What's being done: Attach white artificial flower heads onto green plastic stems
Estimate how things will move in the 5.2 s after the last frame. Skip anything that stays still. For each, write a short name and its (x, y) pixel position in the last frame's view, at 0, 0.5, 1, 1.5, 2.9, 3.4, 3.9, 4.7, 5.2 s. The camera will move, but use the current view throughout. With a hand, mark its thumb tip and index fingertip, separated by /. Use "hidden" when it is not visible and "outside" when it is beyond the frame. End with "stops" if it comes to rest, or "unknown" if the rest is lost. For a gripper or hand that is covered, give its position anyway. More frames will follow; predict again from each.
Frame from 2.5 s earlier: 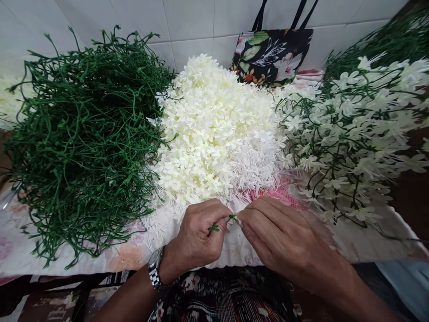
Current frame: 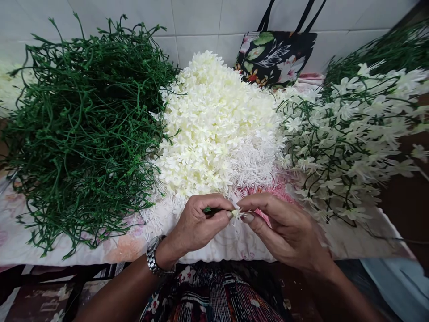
green plastic stem: (212, 210) (212, 210) (215, 211) (214, 209) (222, 212) (223, 211) (225, 216) (228, 220) (229, 221)
left hand: (228, 213)/(236, 220) (227, 213)/(237, 219) (232, 216)/(238, 223) (230, 213)/(236, 221) (227, 212)/(233, 219) (226, 212)/(233, 222) (225, 216)/(231, 230) (221, 219)/(223, 234) (221, 221)/(224, 234)
right hand: (250, 214)/(241, 210) (250, 219)/(238, 213) (246, 219)/(240, 214) (247, 212)/(238, 209) (245, 213)/(240, 219) (245, 214)/(240, 221) (247, 216)/(239, 221) (245, 217)/(238, 224) (245, 217)/(238, 225)

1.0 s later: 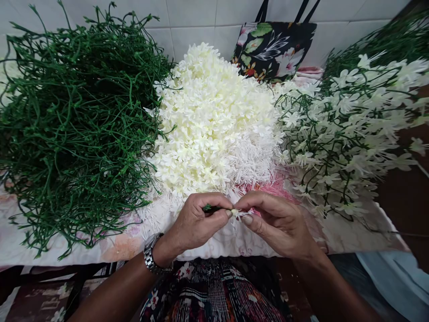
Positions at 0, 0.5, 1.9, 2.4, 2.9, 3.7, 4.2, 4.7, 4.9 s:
green plastic stem: (211, 208) (210, 206) (219, 210) (220, 208) (222, 213) (225, 217) (226, 218) (227, 217) (223, 213)
left hand: (229, 213)/(235, 220) (227, 211)/(232, 219) (224, 209)/(231, 216) (223, 209)/(230, 219) (222, 213)/(228, 227) (218, 216)/(221, 231) (218, 218)/(222, 231) (220, 217)/(224, 230) (223, 211)/(226, 225)
right hand: (243, 216)/(236, 212) (243, 209)/(234, 206) (242, 210)/(237, 216) (242, 211)/(237, 218) (244, 213)/(236, 218) (242, 214)/(236, 221) (242, 213)/(235, 222) (241, 212)/(234, 220) (241, 211)/(232, 214)

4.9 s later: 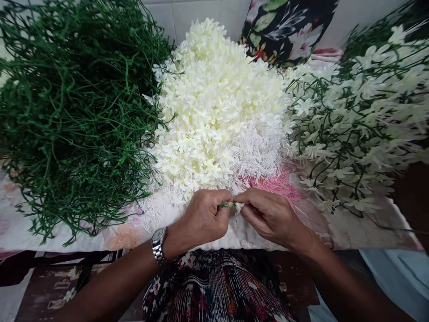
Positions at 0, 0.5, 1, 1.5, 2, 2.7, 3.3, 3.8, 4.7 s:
green plastic stem: (225, 205) (224, 201) (225, 204) (225, 206) (222, 199) (220, 197) (218, 196) (213, 195) (214, 194)
white flower head: (238, 206) (239, 203) (238, 204) (237, 204) (238, 199) (235, 197) (231, 195) (228, 188) (226, 188)
left hand: (225, 204)/(227, 217) (228, 201)/(230, 215) (226, 201)/(228, 214) (223, 203)/(227, 215) (228, 198)/(232, 210) (225, 196)/(231, 207) (223, 195)/(229, 206) (219, 191)/(229, 201) (218, 191)/(226, 203)
right hand: (244, 204)/(235, 206) (246, 203)/(236, 204) (246, 202)/(236, 207) (243, 202)/(234, 208) (244, 200)/(235, 196) (244, 195)/(240, 200) (238, 191)/(234, 197) (233, 188)/(230, 190) (231, 188)/(230, 192)

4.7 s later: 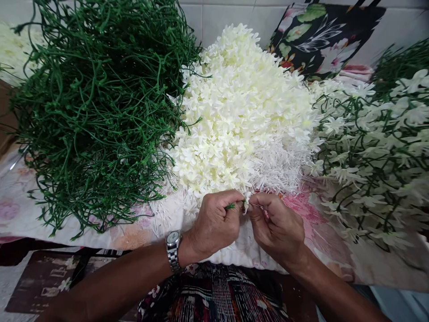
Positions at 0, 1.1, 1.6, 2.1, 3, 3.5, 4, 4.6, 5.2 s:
white flower head: (246, 202) (250, 204) (254, 204) (253, 206) (248, 205) (253, 203) (257, 212) (253, 208) (251, 205)
left hand: (237, 204)/(244, 218) (251, 204)/(244, 215) (252, 205)/(247, 216) (243, 206)/(248, 222) (240, 207)/(245, 220) (257, 207)/(242, 218) (261, 216)/(243, 227) (240, 209)/(250, 215) (238, 207)/(247, 217)
right hand: (253, 203)/(251, 207) (261, 210)/(255, 207) (266, 210)/(261, 214) (262, 207)/(257, 212) (255, 205)/(252, 213) (282, 213)/(280, 211) (272, 215)/(260, 220) (266, 208)/(261, 216) (261, 206)/(257, 213)

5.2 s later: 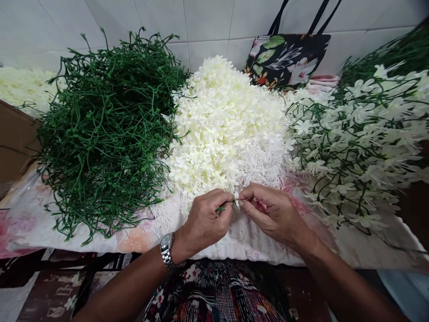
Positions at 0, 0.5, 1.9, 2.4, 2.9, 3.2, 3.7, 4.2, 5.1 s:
green plastic stem: (221, 209) (224, 209) (203, 204) (218, 238) (202, 217) (203, 215) (204, 221) stops
white flower head: (237, 199) (235, 201) (216, 195) (215, 200) (214, 205) (217, 205) (219, 209) (224, 211) (224, 213)
white flower head: (220, 236) (220, 236) (220, 236) (223, 232) (226, 227) (227, 220) (232, 218) stops
white plastic stamen: hidden hidden hidden (244, 218) (247, 227) (235, 239) (237, 217) stops
left hand: (226, 203)/(235, 211) (226, 205)/(233, 217) (221, 207)/(216, 209) (209, 238)/(216, 245) (225, 223)/(219, 219) (230, 217)/(223, 217) (228, 214)/(223, 221) (226, 218)/(226, 225) (232, 219)/(231, 224)
right hand: (245, 200)/(242, 206) (244, 201)/(240, 208) (239, 207)/(243, 215) (250, 215)/(248, 222) (256, 229)/(252, 233) (247, 239)/(242, 243) (248, 219)/(240, 223) (247, 219)/(239, 225) (242, 219)/(238, 224)

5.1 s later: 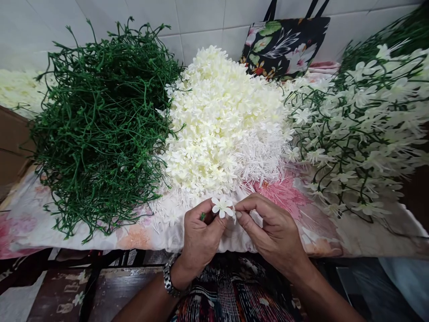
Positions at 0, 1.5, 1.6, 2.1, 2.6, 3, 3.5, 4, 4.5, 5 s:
green plastic stem: (204, 216) (194, 215) (194, 215) (197, 220) (199, 214) (201, 213) (210, 211) (224, 208) (238, 204) (238, 200)
white flower head: (222, 206) (206, 208) (206, 209) (212, 216) (217, 214) (214, 206) (226, 206) (241, 201) (257, 204) (260, 204)
white flower head: (232, 214) (224, 218) (224, 219) (229, 221) (227, 221) (231, 214) (254, 209) (263, 217) (268, 204) (265, 201)
white plastic stamen: (235, 211) (230, 218) (230, 219) (231, 220) (230, 220) (234, 213) (256, 209) (265, 216) hidden hidden
left hand: (230, 211)/(229, 217) (226, 220)/(216, 211) (226, 221)/(216, 211) (229, 221)/(227, 218) (231, 214)/(223, 224) (233, 212)/(223, 213) (229, 208)/(234, 212) (234, 211)/(239, 217) (246, 211)/(248, 207) (237, 199)/(239, 201)
right hand: (240, 212)/(236, 216) (237, 222)/(232, 228) (236, 224)/(231, 229) (238, 226)/(230, 228) (237, 219)/(232, 218) (236, 216)/(229, 214) (258, 207)/(255, 210) (263, 214)/(263, 219) (267, 201)/(264, 205) (266, 199)/(264, 204)

